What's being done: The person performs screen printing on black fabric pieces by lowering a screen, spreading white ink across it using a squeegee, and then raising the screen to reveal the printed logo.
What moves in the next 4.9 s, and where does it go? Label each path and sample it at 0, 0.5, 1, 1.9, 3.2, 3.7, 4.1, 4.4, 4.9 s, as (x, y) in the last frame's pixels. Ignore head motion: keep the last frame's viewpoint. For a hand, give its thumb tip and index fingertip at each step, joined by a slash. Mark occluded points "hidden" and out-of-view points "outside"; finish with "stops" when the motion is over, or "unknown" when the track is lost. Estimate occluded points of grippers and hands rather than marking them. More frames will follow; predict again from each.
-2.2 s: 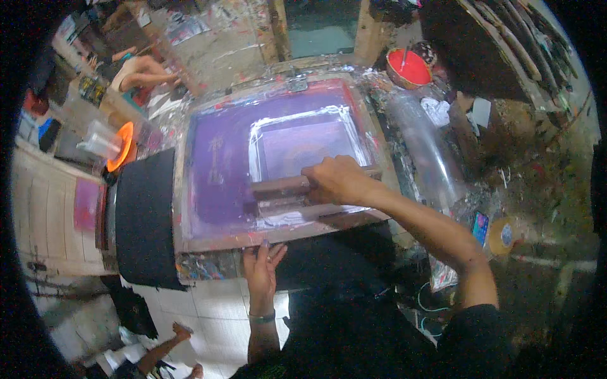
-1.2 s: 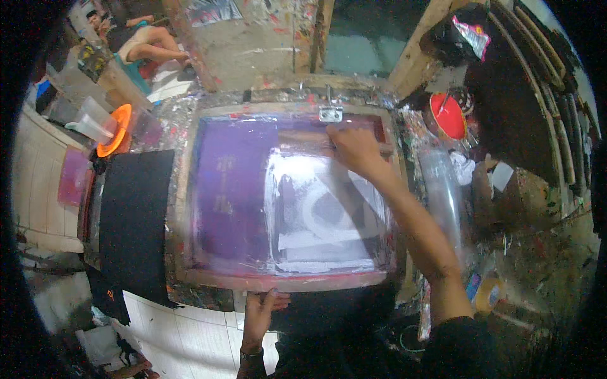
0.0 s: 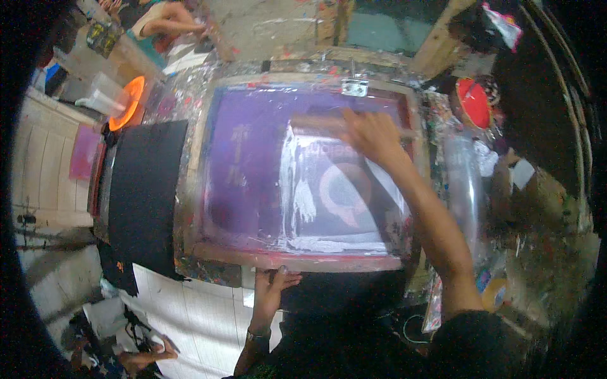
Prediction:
wooden printing screen with purple mesh: (303, 169) (311, 169) (326, 151) (397, 1) (346, 14) (339, 199) (317, 174) (307, 167) (304, 161)
wooden squeegee: (351, 129) (352, 246) (417, 128) outside hidden (409, 195) (361, 237) (362, 140) (349, 118)
black fabric piece: (343, 292) (343, 292) (343, 292) (345, 207) (178, 301) hidden hidden hidden hidden
black fabric piece: hidden hidden hidden hidden (346, 202) (347, 296) stops
left hand: (282, 268)/(281, 261) (272, 264)/(277, 258) (256, 211)/(242, 190) (272, 105)/(272, 98) (353, 250)/(352, 214) (236, 250)/(239, 217) (286, 264)/(282, 250) (289, 264)/(287, 252) (289, 266)/(288, 260)
right hand: (344, 140)/(351, 123) (344, 255)/(351, 238) (385, 154)/(452, 124) unknown

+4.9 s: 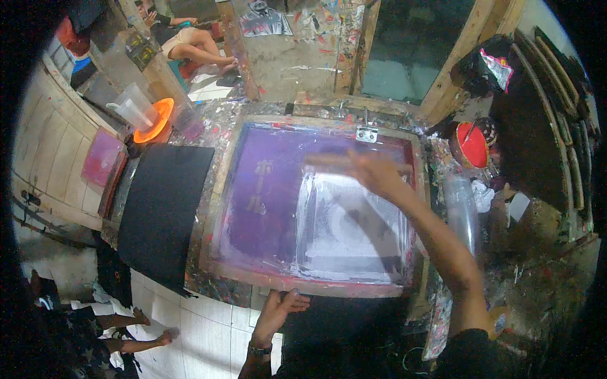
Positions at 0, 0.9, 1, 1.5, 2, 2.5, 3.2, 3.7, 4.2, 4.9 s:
wooden printing screen with purple mesh: (316, 199) (320, 207) (320, 205) (317, 207) (326, 207) (373, 174) (377, 80) (354, 71) (343, 54) (341, 44)
wooden squeegee: (358, 164) (358, 273) (358, 273) (359, 209) (353, 279) (431, 120) (428, 10) outside outside outside
black fabric piece: (343, 317) (343, 317) (343, 317) (343, 317) (343, 317) (343, 317) (348, 244) (246, 243) (211, 254) (211, 254)
left hand: (294, 291)/(293, 287) (291, 293)/(295, 295) (292, 292)/(296, 294) (291, 295)/(295, 297) (286, 289)/(291, 286) (303, 184)/(292, 167) (310, 163)/(318, 153) (130, 213)/(122, 208) (403, 110)/(351, 55) (400, 155)/(404, 118)
right hand: (344, 174)/(353, 162) (359, 264)/(358, 249) (356, 272)/(351, 259) (354, 212)/(362, 198) (341, 285)/(353, 266) (402, 128)/(448, 107) (415, 13)/(440, 23) outside/(432, 11) outside outside

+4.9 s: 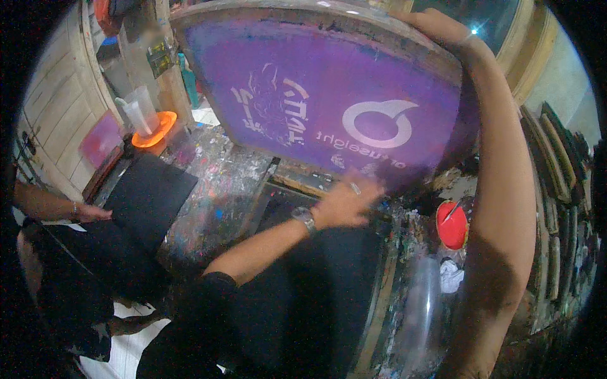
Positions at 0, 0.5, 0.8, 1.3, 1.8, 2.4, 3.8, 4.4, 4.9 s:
wooden printing screen with purple mesh: (324, 102) (338, 99) (345, 107) (339, 114) (275, 244) (284, 243) (289, 239) (294, 239) (324, 152)
wooden squeegee: (383, 20) (379, 13) (379, 43) (374, 124) (354, 238) (316, 295) (338, 214) (309, 312) (402, 106)
black fabric piece: (308, 289) (308, 289) (308, 285) (304, 287) (289, 352) stops
left hand: (367, 222)/(380, 186) (383, 238)/(389, 226) (312, 198)/(311, 194) (259, 293)/(264, 263) (225, 288)/(213, 248) (236, 314)/(240, 306) (238, 312)/(241, 313) (226, 298)/(238, 305) (285, 192)/(278, 176)
right hand: (384, 13)/(400, 30) (381, 15)/(395, 28) (377, 18)/(397, 24) (374, 28)/(400, 29) (330, 253)/(373, 224) (318, 296)/(317, 284) (329, 219)/(342, 211) (297, 321)/(311, 302) (390, 124)/(430, 135)

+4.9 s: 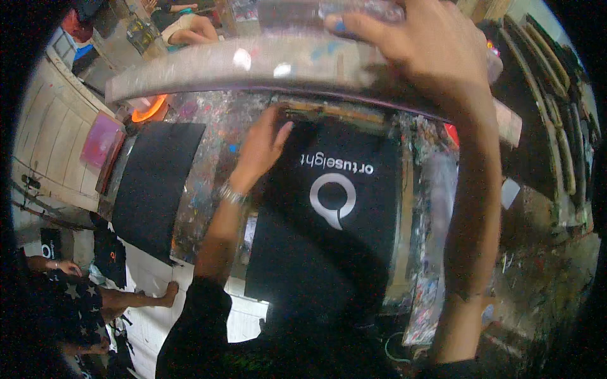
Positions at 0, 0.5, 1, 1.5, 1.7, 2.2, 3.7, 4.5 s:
wooden printing screen with purple mesh: (303, 71) (366, 33) (298, 68) (274, 163) (276, 150) (268, 133) (270, 165) (289, 248)
wooden squeegee: (365, 19) hidden hidden hidden hidden outside hidden (325, 309)
black fabric piece: (324, 213) (332, 220) (184, 235) (155, 266) (155, 266) (155, 266) hidden hidden
black fabric piece: hidden hidden (353, 253) (353, 253) (304, 322) (297, 318) (312, 286) (303, 354)
left hand: (284, 132)/(275, 119) (299, 123)/(297, 110) (81, 214)/(70, 212) (287, 346)/(296, 320) (296, 375)/(309, 365) (295, 245)/(298, 214) (254, 288)/(260, 259) (242, 314)/(244, 304)
right hand: (356, 34)/(401, 42) outside outside outside outside outside outside (320, 321)/(329, 308)

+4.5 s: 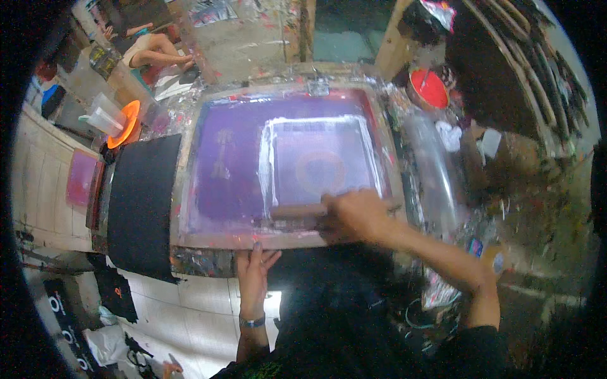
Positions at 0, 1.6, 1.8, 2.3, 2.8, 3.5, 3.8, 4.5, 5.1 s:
wooden printing screen with purple mesh: (286, 164) (285, 160) (284, 162) (294, 149) (266, 40) (278, 15) (267, 14) (268, 4) (272, 5)
wooden squeegee: (334, 210) (320, 106) (327, 186) (343, 196) outside hidden hidden outside outside
black fabric piece: (332, 272) (332, 272) (332, 272) (332, 272) (316, 190) (140, 203) (140, 204) (132, 196) (132, 196)
left hand: (256, 243)/(256, 235) (258, 243)/(266, 249) (257, 244)/(265, 250) (244, 235)/(246, 227) (269, 126)/(264, 117) (129, 266)/(127, 270) (140, 264)/(138, 275) (346, 31)/outside (353, 96)/(376, 78)
right hand: (332, 224)/(337, 208) (308, 115)/(314, 103) (323, 189)/(324, 175) (317, 199)/(347, 181) outside outside outside outside outside

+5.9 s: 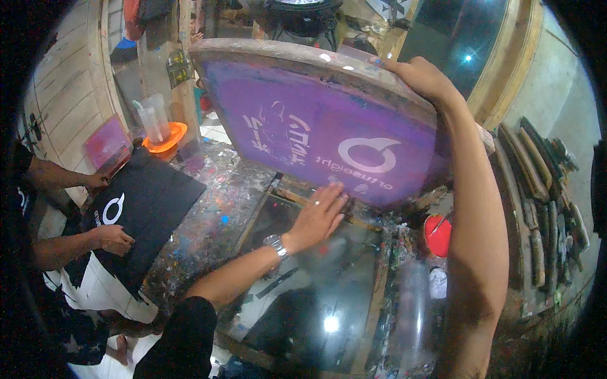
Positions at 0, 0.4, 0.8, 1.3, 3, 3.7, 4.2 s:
wooden printing screen with purple mesh: (327, 123) (324, 125) (326, 123) (327, 118) (314, 156) (324, 157) (332, 157)
stack of black fabric pieces: (152, 257) (152, 257) (152, 257) (143, 215) (255, 297) (293, 295) (295, 294)
left hand: (344, 217)/(344, 189) (374, 246)/(381, 224) (288, 218)/(288, 207) (177, 219)/(175, 202) (166, 293)/(176, 291) (228, 296)/(225, 273) (226, 304)/(227, 277)
right hand: (378, 60)/(402, 79) (378, 65)/(404, 83) (404, 66)/(401, 65) (410, 67)/(413, 73) (370, 51)/(377, 45) unknown

